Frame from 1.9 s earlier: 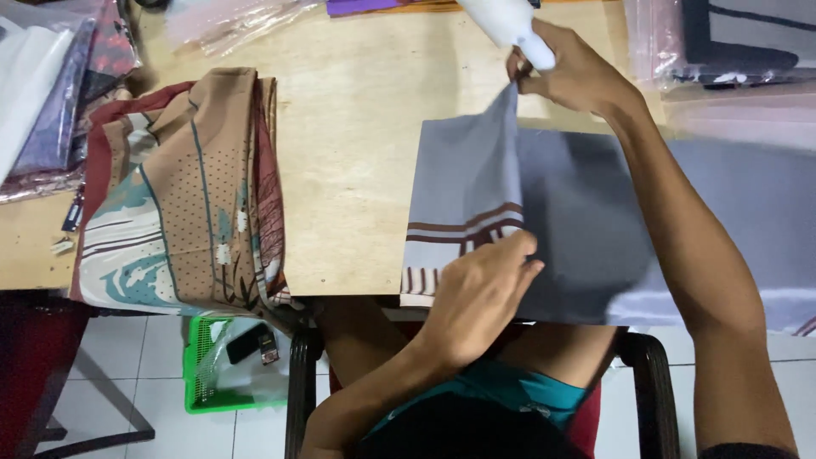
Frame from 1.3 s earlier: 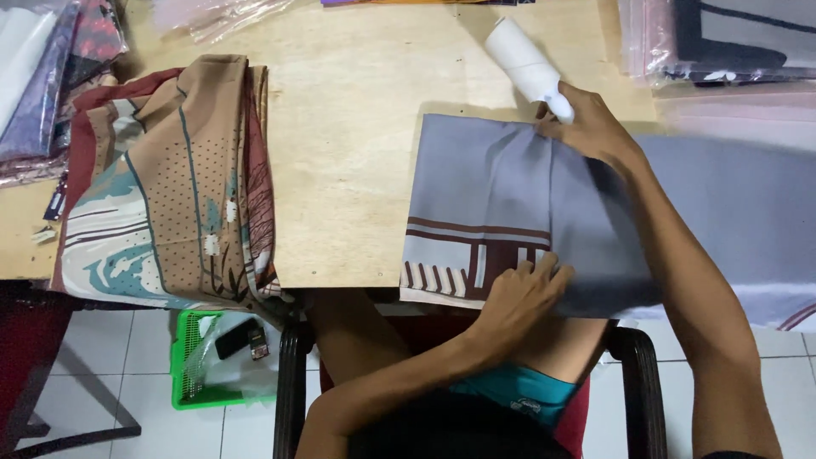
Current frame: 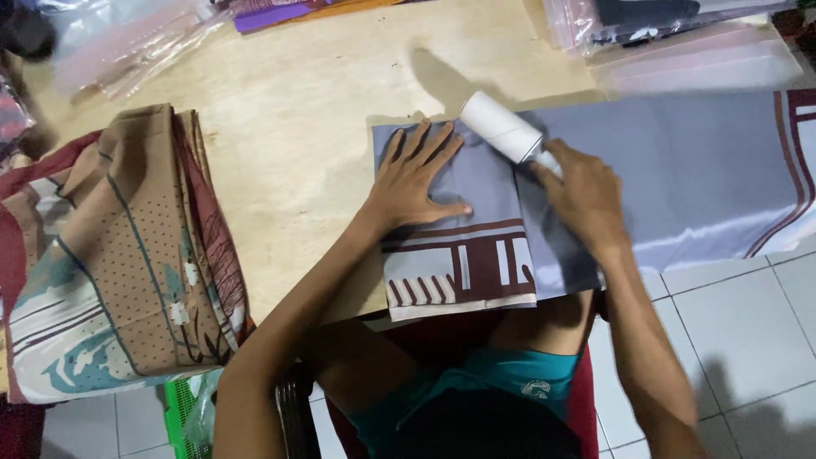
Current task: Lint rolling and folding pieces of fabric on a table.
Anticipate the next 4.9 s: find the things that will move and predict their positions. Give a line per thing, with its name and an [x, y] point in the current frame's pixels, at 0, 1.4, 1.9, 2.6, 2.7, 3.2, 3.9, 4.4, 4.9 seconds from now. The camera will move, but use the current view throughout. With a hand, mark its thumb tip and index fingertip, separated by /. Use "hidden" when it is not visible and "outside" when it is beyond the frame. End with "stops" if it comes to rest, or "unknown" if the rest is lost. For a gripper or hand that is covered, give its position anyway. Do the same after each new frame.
white lint roller: [509, 133] [467, 197] [403, 150] [426, 94] [417, 128] [448, 131] [458, 140] [406, 244] [396, 367]
left hand: [470, 210]/[461, 139] [475, 332]/[500, 272] [462, 334]/[491, 281] [409, 224]/[413, 182] [398, 186]/[392, 145] [421, 198]/[399, 146] [353, 118]/[377, 105] [424, 169]/[435, 141] [426, 177]/[439, 143]
right hand: [536, 167]/[541, 150] [526, 210]/[517, 193] [438, 150]/[433, 136] [460, 161]/[457, 149] [450, 189]/[437, 180] [470, 187]/[456, 171] [503, 180]/[511, 149] [453, 258]/[452, 244] [456, 372]/[439, 350]

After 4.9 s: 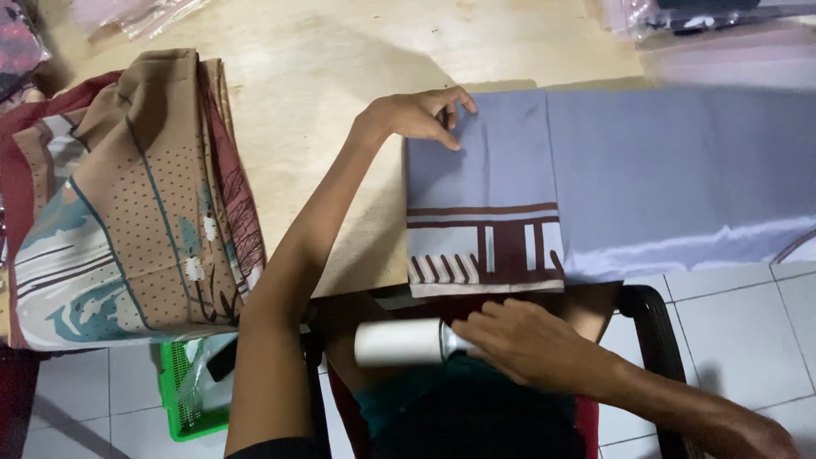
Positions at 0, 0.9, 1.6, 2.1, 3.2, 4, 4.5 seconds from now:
white lint roller: [411, 342] [519, 253] [621, 93] [565, 141] [608, 210] [573, 89] [533, 107]
left hand: [457, 150]/[473, 117] [448, 281]/[451, 214] [473, 132]/[492, 121] [534, 122]/[555, 104] [536, 173]/[563, 120] [537, 295]/[576, 251] [536, 255]/[571, 211]
right hand: [473, 351]/[456, 328] [530, 322]/[527, 311] [635, 165]/[653, 142] [619, 167]/[610, 141] [646, 279]/[662, 248] [589, 145]/[595, 131] [565, 163]/[573, 144]

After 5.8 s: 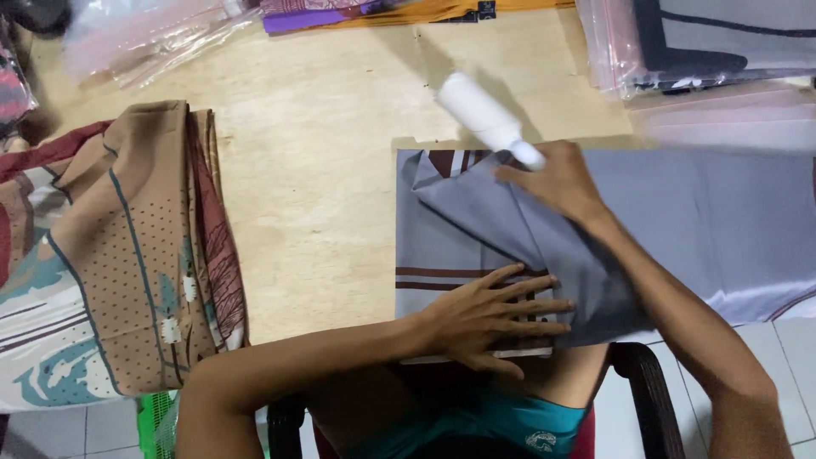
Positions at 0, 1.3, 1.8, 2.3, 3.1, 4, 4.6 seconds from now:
white lint roller: [488, 117] [508, 104] [494, 103] [498, 99] [512, 86] [494, 183] [529, 172]
left hand: [522, 379]/[570, 329] [522, 372]/[567, 328] [521, 372]/[567, 328] [520, 373]/[566, 329] [535, 350]/[580, 298] [518, 380]/[566, 313] [489, 235]/[490, 161]
right hand: [500, 177]/[515, 167] [531, 149]/[528, 152] [508, 160]/[506, 149] [517, 153]/[526, 153] [526, 142]/[533, 143] [525, 211]/[535, 214] [564, 214]/[566, 202]

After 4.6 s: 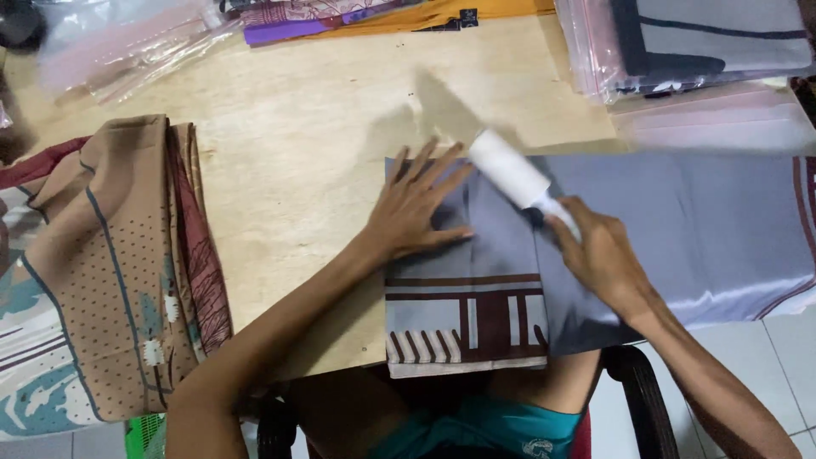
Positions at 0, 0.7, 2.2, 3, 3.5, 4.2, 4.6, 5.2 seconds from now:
white lint roller: [518, 176] [462, 215] [413, 274] [464, 174] [334, 156] [302, 132] [134, 81] [382, 34]
grey scarf with maroon stripes: [599, 251] [599, 251] [599, 251] [599, 251] [567, 256] [538, 251] [452, 264] [506, 263]
left hand: [480, 240]/[479, 165] [510, 400]/[554, 326] [444, 196]/[442, 200] [412, 292]/[372, 283] [390, 302]/[374, 287] [359, 299]/[338, 260] [200, 299]/[169, 270] [314, 283]/[272, 249]
right hand: [554, 218]/[555, 206] [523, 237]/[513, 212] [468, 290]/[467, 273] [504, 200]/[505, 196] [383, 168]/[375, 164] [356, 146]/[356, 150] [231, 114]/[224, 116] [360, 63]/[359, 60]

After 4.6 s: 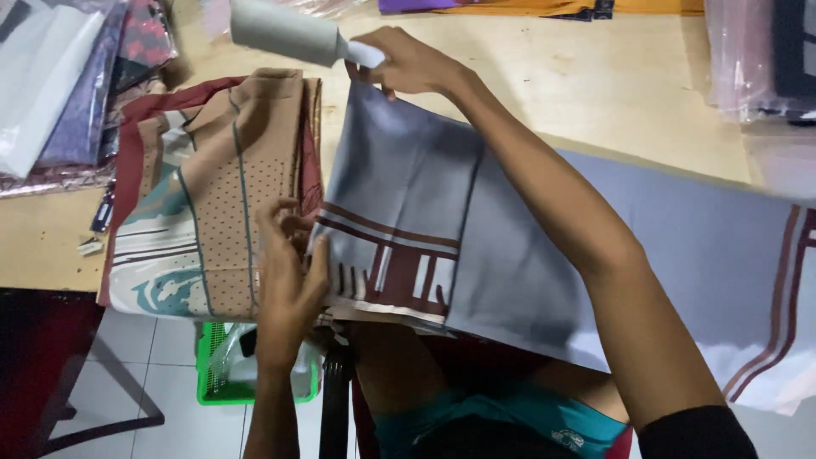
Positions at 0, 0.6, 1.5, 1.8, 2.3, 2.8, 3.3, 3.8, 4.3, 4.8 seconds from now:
white lint roller: [300, 36] [538, 21] [632, 103] [595, 88] [592, 97] [576, 114] [492, 226] [537, 108] [588, 251] [533, 383]
grey scarf with maroon stripes: [555, 255] [617, 264] [645, 267] [644, 267] [642, 267] [643, 264] [643, 275] stops
left hand: [323, 235]/[303, 205] [431, 242]/[414, 203] [568, 349]/[605, 331] [568, 323]/[599, 322] [531, 338]/[566, 320] [544, 386]/[559, 322] [525, 380]/[550, 318] [524, 399]/[548, 315] [536, 211]/[558, 179] [532, 203]/[544, 148]
right hand: [368, 77]/[362, 79] [507, 46]/[508, 43] [631, 168]/[624, 160] [611, 155]/[597, 145] [600, 157]/[600, 151] [612, 163]/[609, 150] [534, 246]/[533, 232] [570, 147]/[570, 137] [627, 305]/[628, 273] [592, 418]/[587, 382]

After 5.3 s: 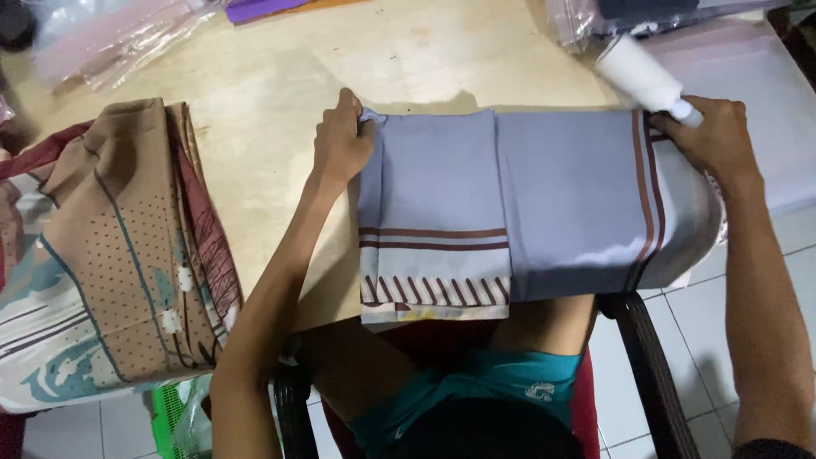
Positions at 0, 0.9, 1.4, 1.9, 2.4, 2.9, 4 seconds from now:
white lint roller: [646, 79] [471, 17] [387, 113] [369, 46] [317, 102] [321, 111] [301, 76]
grey scarf with maroon stripes: [538, 207] [466, 169] stops
left hand: [363, 124]/[357, 120] [391, 200]/[377, 146] [460, 291]/[471, 230] [391, 305]/[386, 249] [328, 275]/[329, 263] [347, 306]/[353, 274] [385, 331]/[364, 278]
right hand: [653, 121]/[666, 117] [504, 52]/[510, 33] [425, 117]/[429, 108] [401, 90]/[406, 74] [364, 109]/[359, 106] [371, 113]/[355, 97] [344, 88]/[347, 84]

